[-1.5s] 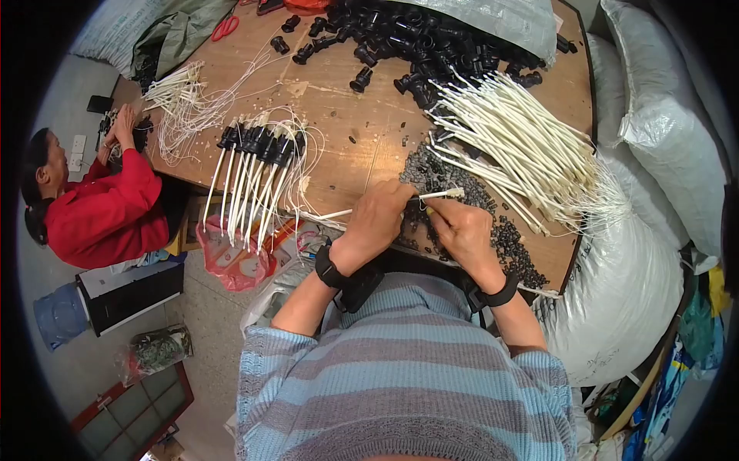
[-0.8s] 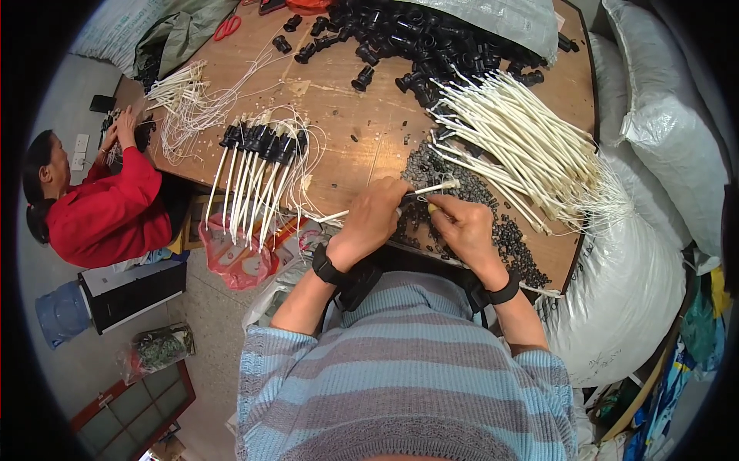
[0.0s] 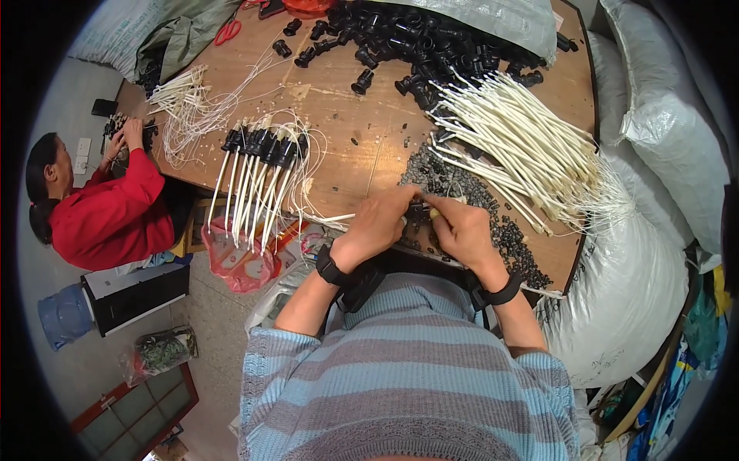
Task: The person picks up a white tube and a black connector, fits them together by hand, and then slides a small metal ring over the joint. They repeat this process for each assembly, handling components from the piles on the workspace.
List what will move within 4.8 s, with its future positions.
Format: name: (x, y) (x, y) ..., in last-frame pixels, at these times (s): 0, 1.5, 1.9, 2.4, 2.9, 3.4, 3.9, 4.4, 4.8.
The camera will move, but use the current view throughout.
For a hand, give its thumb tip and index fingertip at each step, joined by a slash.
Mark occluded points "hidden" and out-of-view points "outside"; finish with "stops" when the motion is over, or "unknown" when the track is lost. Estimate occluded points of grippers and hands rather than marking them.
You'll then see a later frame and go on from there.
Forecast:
white tube with string: (387, 212) (407, 226) (402, 217) (404, 210) (402, 207) (389, 219) (282, 190) hidden hidden
black plastic connector: (416, 210) (434, 219) (429, 214) (427, 206) (417, 208) (433, 222) (308, 146) hidden hidden
white tube with string: hidden hidden hidden hidden hidden hidden hidden (471, 193) (453, 179)
black plastic connector: (363, 82) (363, 82) (363, 82) (363, 82) (363, 82) (363, 82) (363, 82) (363, 89) (378, 151)
left hand: (395, 218)/(416, 192) (382, 179)/(387, 165) (419, 202)/(431, 193) (413, 203)/(415, 197) (407, 216)/(424, 195) (414, 225)/(426, 213) (320, 159)/(310, 140) (362, 100)/(363, 89) (381, 160)/(386, 144)
right hand: (432, 215)/(427, 203) (444, 210)/(441, 211) (438, 201)/(439, 199) (432, 211)/(433, 200) (443, 216)/(434, 192) (428, 229)/(435, 223) (402, 256)/(401, 238) (508, 208)/(508, 198) (475, 197)/(468, 179)

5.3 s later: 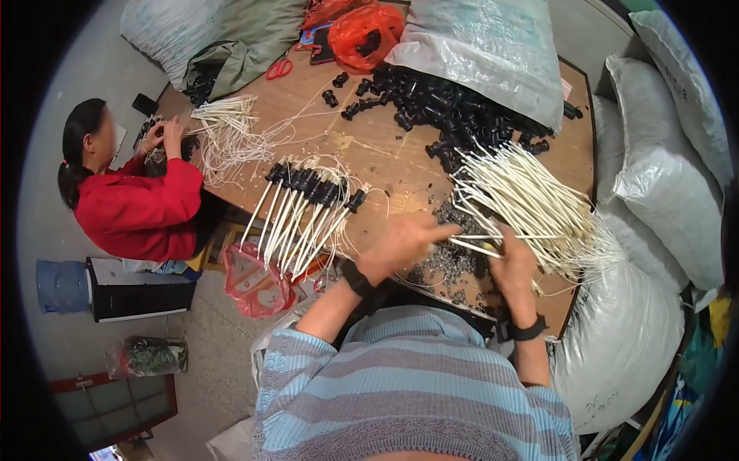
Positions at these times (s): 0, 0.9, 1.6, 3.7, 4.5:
white tube with string: (476, 248) (408, 245) (406, 250) (427, 247) (414, 252)
black plastic connector: (410, 214) (421, 233) (433, 246) (446, 246) (430, 253)
left hand: (429, 242)/(452, 229) (429, 244)/(431, 233) (415, 253)/(434, 239) (439, 248)/(445, 236) (423, 259)/(437, 243)
right hand: (489, 252)/(490, 227) (441, 265)/(443, 246) (451, 256)/(448, 247) (452, 248)/(455, 243) (454, 272)/(442, 251)

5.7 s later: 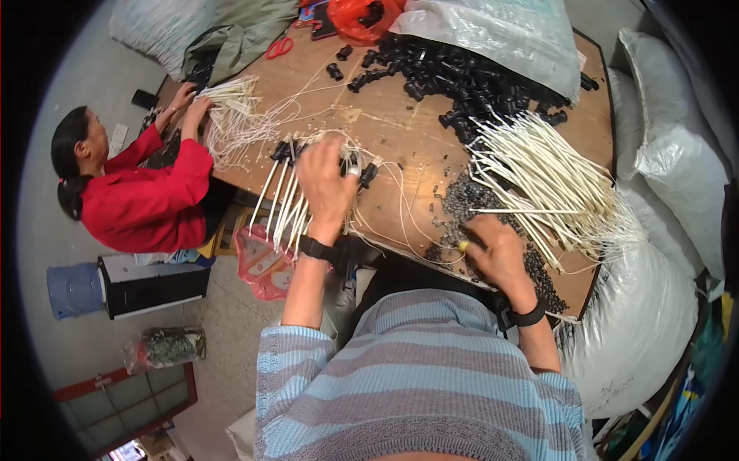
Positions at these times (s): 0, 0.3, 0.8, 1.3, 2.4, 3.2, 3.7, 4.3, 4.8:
white tube with string: hidden hidden (521, 219) (488, 227) (417, 210) (429, 224) (437, 230) (434, 247) (439, 246)
black plastic connector: hidden hidden (420, 160) (431, 195) (427, 201) (446, 222) (453, 229) (459, 245) (463, 241)
left hand: (346, 167)/(341, 138) (433, 130)/(445, 108) (415, 168)/(420, 149) (422, 195)/(431, 185) (431, 206)/(438, 203) (434, 230)/(452, 213) (439, 229)/(447, 222) (419, 208)/(421, 199) (411, 204)/(416, 189)
right hand: (467, 244)/(469, 226) (550, 223)/(546, 219) (530, 229)/(534, 223) (500, 249)/(489, 224) (467, 248)/(475, 239) (467, 232)/(466, 226) (462, 238)/(457, 223) (470, 236)/(468, 232) (475, 234)/(472, 231)

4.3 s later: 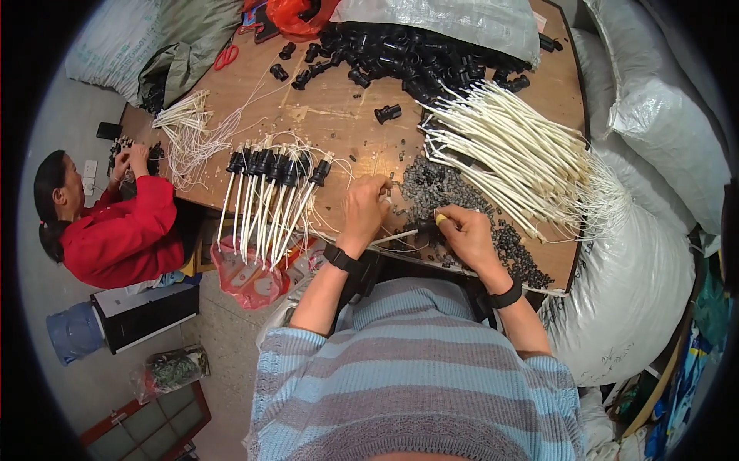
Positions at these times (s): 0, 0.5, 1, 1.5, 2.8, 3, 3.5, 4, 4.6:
white tube with string: (404, 234) (409, 232) (404, 232) (402, 226) (357, 203) (252, 205) hidden hidden hidden
black plastic connector: (430, 229) (434, 224) (431, 226) (424, 218) (369, 196) (265, 168) hidden hidden hidden
black plastic connector: hidden hidden hidden hidden hidden hidden hidden (409, 98) (358, 97)
left hand: (384, 196)/(385, 186) (375, 193)/(378, 177) (424, 204)/(441, 184) (414, 203)/(415, 197) (365, 201)/(366, 189) (266, 175)/(262, 162) (367, 138)/(376, 117) (392, 130)/(393, 121) (350, 93)/(356, 86)
right hand: (440, 218)/(438, 214) (445, 216)/(443, 213) (434, 212)/(432, 208) (433, 215)/(434, 206) (429, 200)/(432, 193) (433, 187)/(433, 179) (453, 209)/(454, 195) (478, 218)/(478, 208) (475, 218)/(477, 208)

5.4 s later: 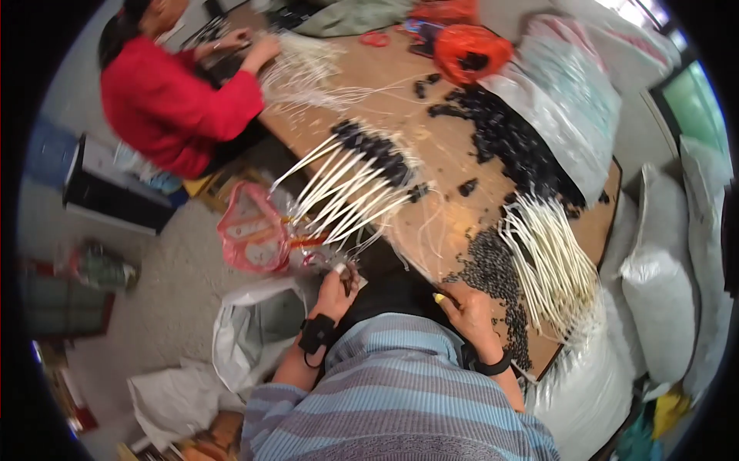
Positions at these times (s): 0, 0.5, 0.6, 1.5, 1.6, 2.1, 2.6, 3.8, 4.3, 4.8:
black plastic connector: (468, 187) (468, 187) (468, 187) (468, 187) (468, 187) (461, 201) hidden (466, 255) (474, 265) (470, 260)
black plastic connector: (348, 277) (323, 240) hidden hidden hidden hidden hidden hidden hidden hidden
white tube with string: hidden hidden hidden hidden hidden (512, 282) (494, 278) (451, 257) (450, 259) (454, 262)
left hand: (344, 263)/(351, 264) (311, 232)/(318, 229) (304, 213)/(311, 209) (391, 237)/(407, 226) (438, 230)/(454, 217) (460, 206)/(470, 199) (461, 232)/(481, 231) (465, 267)/(473, 254) (454, 262)/(476, 258) (464, 267)/(476, 257)

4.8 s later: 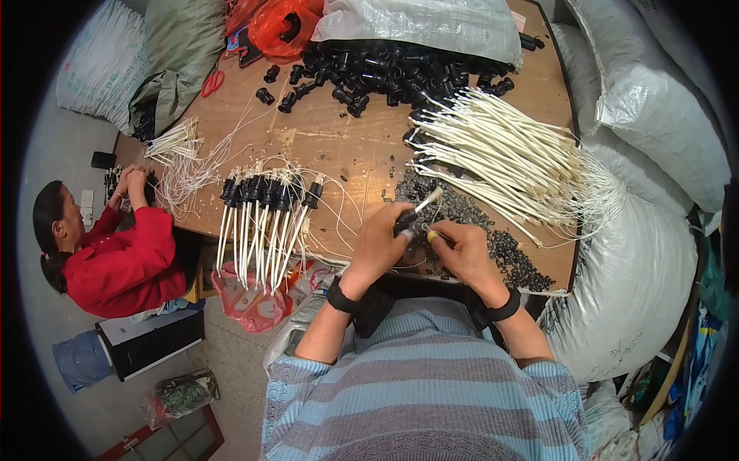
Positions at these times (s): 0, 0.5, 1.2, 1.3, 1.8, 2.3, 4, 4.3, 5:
black plastic connector: (405, 219) (401, 221) (410, 232) (410, 234) (410, 245) (416, 245) (432, 241) stops
white tube with string: (390, 233) (375, 230) (391, 241) (390, 241) (388, 246) (406, 256) (410, 241) (408, 238) (402, 244)
left hand: (403, 230)/(410, 211) (387, 231)/(403, 211) (403, 243)/(418, 221) (401, 240)/(414, 222) (401, 238)/(406, 230) (392, 210)/(395, 200) (413, 225)/(419, 224) (419, 247)/(439, 218) (429, 244)/(441, 224)
right hand: (431, 238)/(428, 231) (435, 230)/(430, 220) (427, 243)/(422, 231) (428, 242)/(424, 232) (424, 241)/(417, 229) (425, 240)/(423, 234) (444, 232)/(443, 228) (453, 232)/(444, 227) (466, 237)/(453, 221)

